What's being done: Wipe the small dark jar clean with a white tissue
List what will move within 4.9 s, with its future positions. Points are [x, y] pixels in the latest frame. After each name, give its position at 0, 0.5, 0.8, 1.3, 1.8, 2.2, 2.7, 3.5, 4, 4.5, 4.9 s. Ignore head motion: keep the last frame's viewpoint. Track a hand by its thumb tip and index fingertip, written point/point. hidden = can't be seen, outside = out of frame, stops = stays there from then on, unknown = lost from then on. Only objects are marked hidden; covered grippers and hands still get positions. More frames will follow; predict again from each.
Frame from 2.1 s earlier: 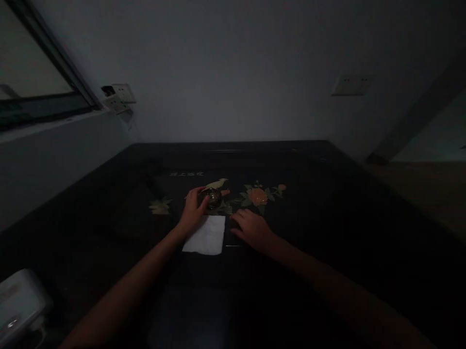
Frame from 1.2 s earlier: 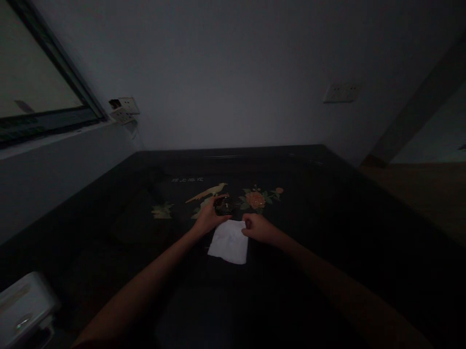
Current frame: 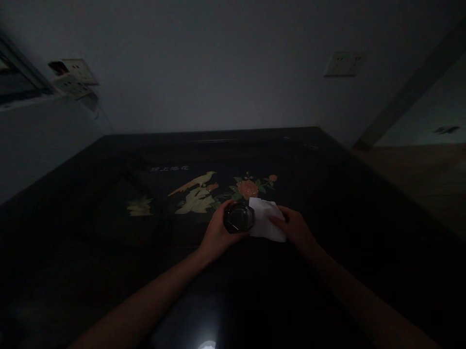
white tissue: [267, 219] [275, 214] [272, 209] [281, 203] [275, 218] [257, 221] [259, 224] [253, 229] [255, 226] [253, 224] [250, 229]
left hand: [248, 234]/[235, 203] [252, 239]/[237, 200] [245, 228]/[233, 196] [229, 210]/[240, 205] [236, 212]/[250, 208] [235, 216]/[244, 203] [234, 216]/[246, 207] [241, 225]/[246, 210] [238, 218]/[245, 209] stops
right hand: [268, 215]/[267, 210] [275, 215]/[273, 213] [277, 211]/[273, 209] [288, 203]/[288, 200] [283, 226]/[272, 208] [266, 237]/[249, 224] [263, 236]/[248, 226] [245, 254]/[240, 226] [253, 240]/[241, 228] [252, 241]/[238, 228] [248, 250]/[239, 228]

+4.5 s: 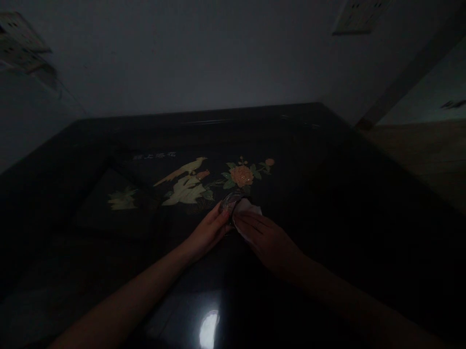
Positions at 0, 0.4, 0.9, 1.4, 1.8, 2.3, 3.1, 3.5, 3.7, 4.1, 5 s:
small dark glass jar: [235, 210] [236, 207] [226, 199] [228, 200] [228, 201] [227, 199] [228, 198] [228, 200] stops
white tissue: [246, 215] [243, 222] [238, 204] [231, 219] [236, 205] [235, 204] [235, 203] [236, 205] [234, 209] [234, 206] [234, 213]
left hand: [230, 208]/[238, 199] [230, 210]/[237, 199] [223, 203]/[223, 186] [220, 204]/[222, 187] [218, 197]/[223, 187] [216, 195]/[225, 189] [218, 195]/[224, 188] [220, 198]/[224, 188] [223, 202]/[224, 189] [220, 199]/[223, 188] [221, 198]/[224, 188]
right hand: [245, 234]/[229, 221] [240, 245]/[230, 221] [243, 219]/[226, 208] [230, 249]/[222, 213] [239, 221]/[223, 209] [242, 218]/[225, 209] [239, 220]/[222, 209] [243, 220]/[223, 209] [236, 226]/[219, 212] [233, 226]/[218, 212] [231, 235]/[219, 212]

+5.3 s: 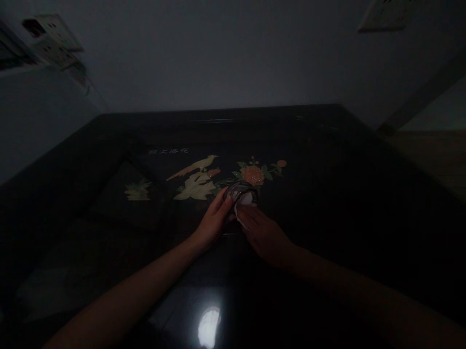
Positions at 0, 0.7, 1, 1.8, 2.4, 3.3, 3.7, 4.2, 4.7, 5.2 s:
white tissue: [245, 206] [249, 204] [244, 216] [249, 203] [244, 211] [243, 223] [248, 208] [249, 203] stops
right hand: [245, 227]/[229, 211] [250, 221]/[235, 209] [241, 235]/[231, 210] [250, 219]/[239, 210] [241, 234]/[230, 211] [236, 242]/[230, 213] [246, 222]/[233, 209] [248, 222]/[235, 208] [243, 229]/[229, 212] [250, 217]/[239, 208]

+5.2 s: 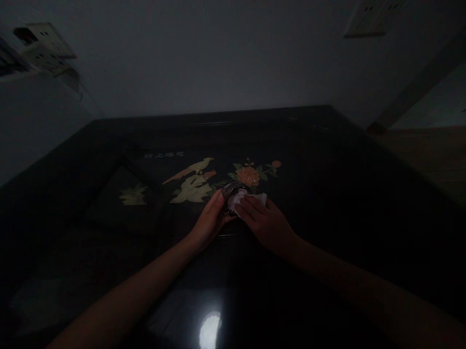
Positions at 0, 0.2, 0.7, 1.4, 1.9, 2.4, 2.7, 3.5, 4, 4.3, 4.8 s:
white tissue: [242, 202] [242, 202] [241, 215] [244, 206] [237, 214] [244, 205] [245, 208] [242, 206] [243, 207] [239, 212] [244, 203]
right hand: [246, 216]/[235, 208] [245, 220]/[230, 208] [243, 230]/[227, 211] [246, 218]/[234, 209] [237, 232]/[226, 209] [247, 218]/[235, 207] [245, 220]/[231, 210] [243, 223]/[230, 211] [244, 221]/[229, 211] [239, 228]/[228, 207] [247, 217]/[233, 208]

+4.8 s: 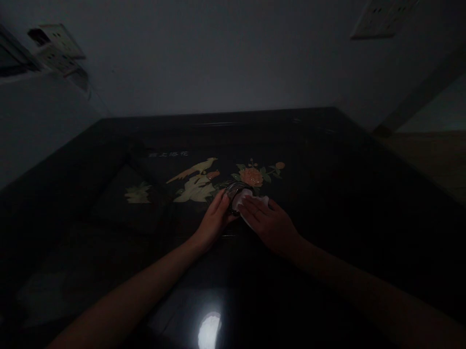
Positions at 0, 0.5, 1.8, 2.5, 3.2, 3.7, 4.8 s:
white tissue: [247, 205] [243, 207] [242, 213] [249, 208] [249, 207] [248, 204] [239, 204]
left hand: [231, 195]/[236, 189] [229, 196]/[235, 189] [230, 198]/[233, 189] [233, 198]/[237, 190] [244, 223]/[240, 183] [236, 209]/[242, 200] [225, 194]/[232, 186]
right hand: [250, 218]/[236, 209] [244, 228]/[229, 211] [242, 232]/[231, 209] [250, 219]/[237, 209] [253, 223]/[237, 215] [258, 222]/[242, 211] [238, 217]/[225, 208]

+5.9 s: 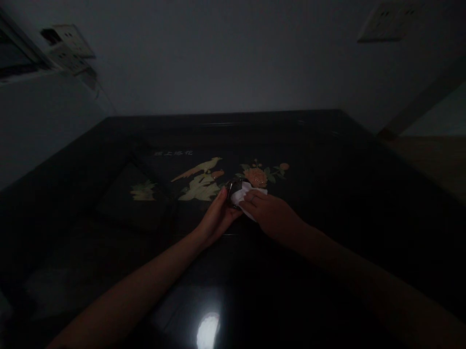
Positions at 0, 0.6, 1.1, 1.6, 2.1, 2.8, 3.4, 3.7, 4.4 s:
white tissue: [246, 198] [241, 204] [247, 195] [244, 206] [245, 199] [246, 200] [243, 204] [244, 198] [243, 208]
right hand: [249, 210]/[239, 208] [244, 216]/[227, 203] [249, 207]/[241, 202] [240, 207]/[226, 199] [246, 211]/[232, 205] [247, 214]/[236, 205] [240, 213]/[229, 201] [248, 209]/[239, 206] [240, 207]/[227, 198]

